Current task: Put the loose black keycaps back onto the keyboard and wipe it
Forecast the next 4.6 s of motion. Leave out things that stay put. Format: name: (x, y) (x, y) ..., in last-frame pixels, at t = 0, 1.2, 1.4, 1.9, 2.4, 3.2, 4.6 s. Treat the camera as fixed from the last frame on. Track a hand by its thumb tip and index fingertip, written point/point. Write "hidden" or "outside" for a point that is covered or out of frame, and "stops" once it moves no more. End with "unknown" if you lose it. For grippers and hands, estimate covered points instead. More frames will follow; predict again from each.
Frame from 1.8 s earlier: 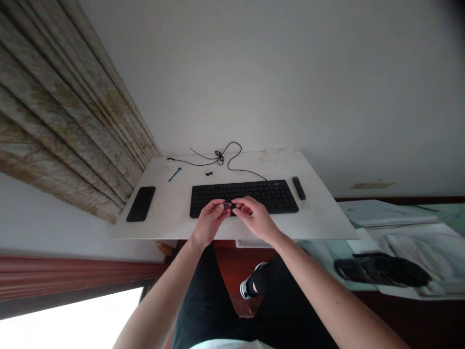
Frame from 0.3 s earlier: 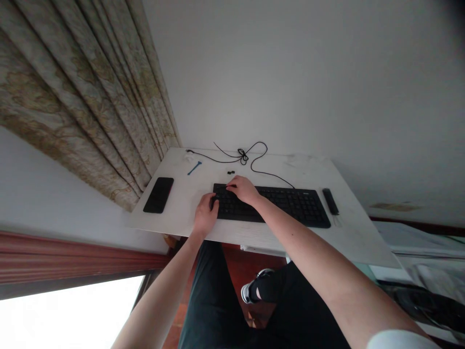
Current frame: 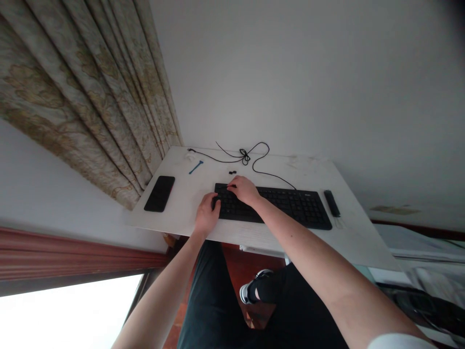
black keycap: (235, 172) (235, 172) (235, 172) (235, 172) (235, 172) (237, 171) (260, 202)
left hand: (217, 201)/(219, 195) (217, 201)/(219, 195) (217, 201)/(219, 195) (218, 202)/(220, 196) (223, 201)/(223, 194) (238, 171)/(239, 173) (257, 205)/(263, 203)
right hand: (228, 188)/(227, 189) (227, 190)/(227, 187) (228, 190)/(229, 188) (231, 181)/(232, 183) (274, 203)/(272, 205) (274, 204)/(274, 206) (272, 208)/(269, 205)

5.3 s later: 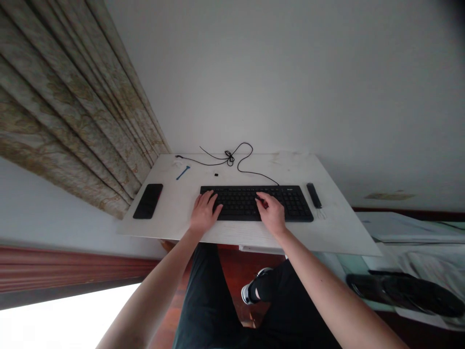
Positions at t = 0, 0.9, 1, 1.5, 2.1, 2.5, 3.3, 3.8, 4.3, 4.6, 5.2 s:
black keycap: (256, 197) (227, 187) stops
left hand: (220, 206)/(219, 196) (224, 200)/(224, 191) (220, 202)/(222, 194) (204, 195)/(206, 192) stops
right hand: (258, 200)/(255, 197) (226, 187)/(227, 188) (226, 189)/(226, 190) stops

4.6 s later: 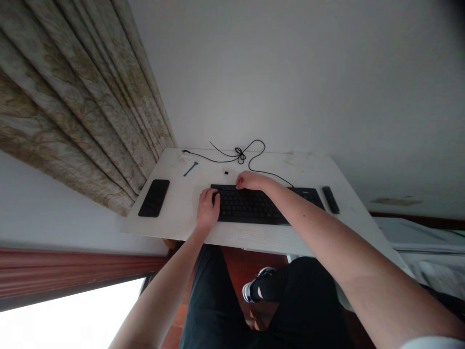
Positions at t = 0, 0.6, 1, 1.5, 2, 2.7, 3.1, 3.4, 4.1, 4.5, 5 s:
left hand: (217, 195)/(219, 192) (218, 196)/(219, 193) (218, 196)/(220, 193) (217, 196)/(219, 192) (217, 196)/(219, 193) (217, 196)/(219, 193) (218, 196)/(219, 192) (217, 196)/(219, 192) (222, 188)/(225, 183) (227, 176)/(233, 175) (232, 172)/(234, 169)
right hand: (237, 190)/(236, 188) (237, 190)/(237, 190) (237, 190)/(236, 190) (237, 190)/(238, 190) (236, 190)/(238, 192) (236, 192)/(238, 190) (237, 191)/(236, 192) (236, 189)/(236, 191) (272, 205)/(269, 206) (276, 204)/(272, 207) (277, 205)/(273, 208)

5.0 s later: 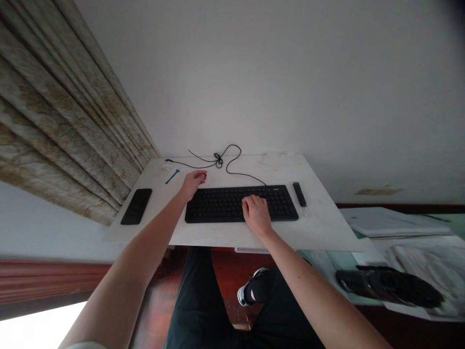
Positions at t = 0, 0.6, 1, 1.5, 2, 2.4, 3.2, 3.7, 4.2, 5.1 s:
black keycap: (204, 176) (220, 202) (218, 207) (206, 202) (196, 191) (196, 192) (197, 192) (196, 193) (197, 193) hidden
left hand: (204, 176)/(207, 173) (218, 203)/(218, 197) (214, 209)/(213, 204) (197, 214)/(198, 205) (193, 212)/(191, 202) (195, 213)/(192, 202) (194, 212)/(192, 201) (194, 213)/(192, 201) (195, 213)/(192, 201) (218, 218)/(212, 200)
right hand: (244, 202)/(243, 206) (234, 210)/(233, 205) (217, 211)/(212, 205) (205, 205)/(203, 204) (194, 192)/(195, 193) (194, 194)/(196, 194) (195, 193)/(197, 193) (195, 194)/(197, 193) (195, 194)/(196, 194) (264, 220)/(266, 207)

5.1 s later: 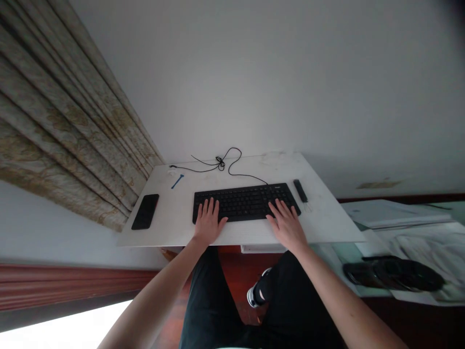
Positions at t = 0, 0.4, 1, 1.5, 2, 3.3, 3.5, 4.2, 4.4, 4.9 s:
white tissue: (274, 158) (274, 158) (274, 158) (274, 158) (274, 158) (209, 196) (210, 196) (201, 196) stops
left hand: (225, 218)/(217, 201) (261, 220)/(256, 203) (211, 216)/(207, 203) (208, 214)/(203, 201) (200, 208)/(195, 198) (192, 212)/(191, 201) (193, 212)/(192, 201) (193, 212)/(193, 202) stops
right hand: (268, 217)/(269, 204) (270, 215)/(279, 201) (270, 214)/(279, 200) (264, 189)/(268, 179) unknown

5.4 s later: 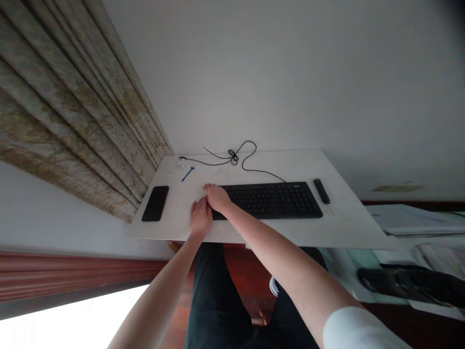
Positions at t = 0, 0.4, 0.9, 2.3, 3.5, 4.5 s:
white tissue: (205, 190) (223, 189) (234, 189) (253, 186) (246, 185) (253, 186)
right hand: (209, 193)/(204, 192) (229, 192)/(220, 190) (240, 191)/(230, 189) (258, 189)/(247, 186) (249, 189)/(239, 187) (260, 191)/(246, 188)

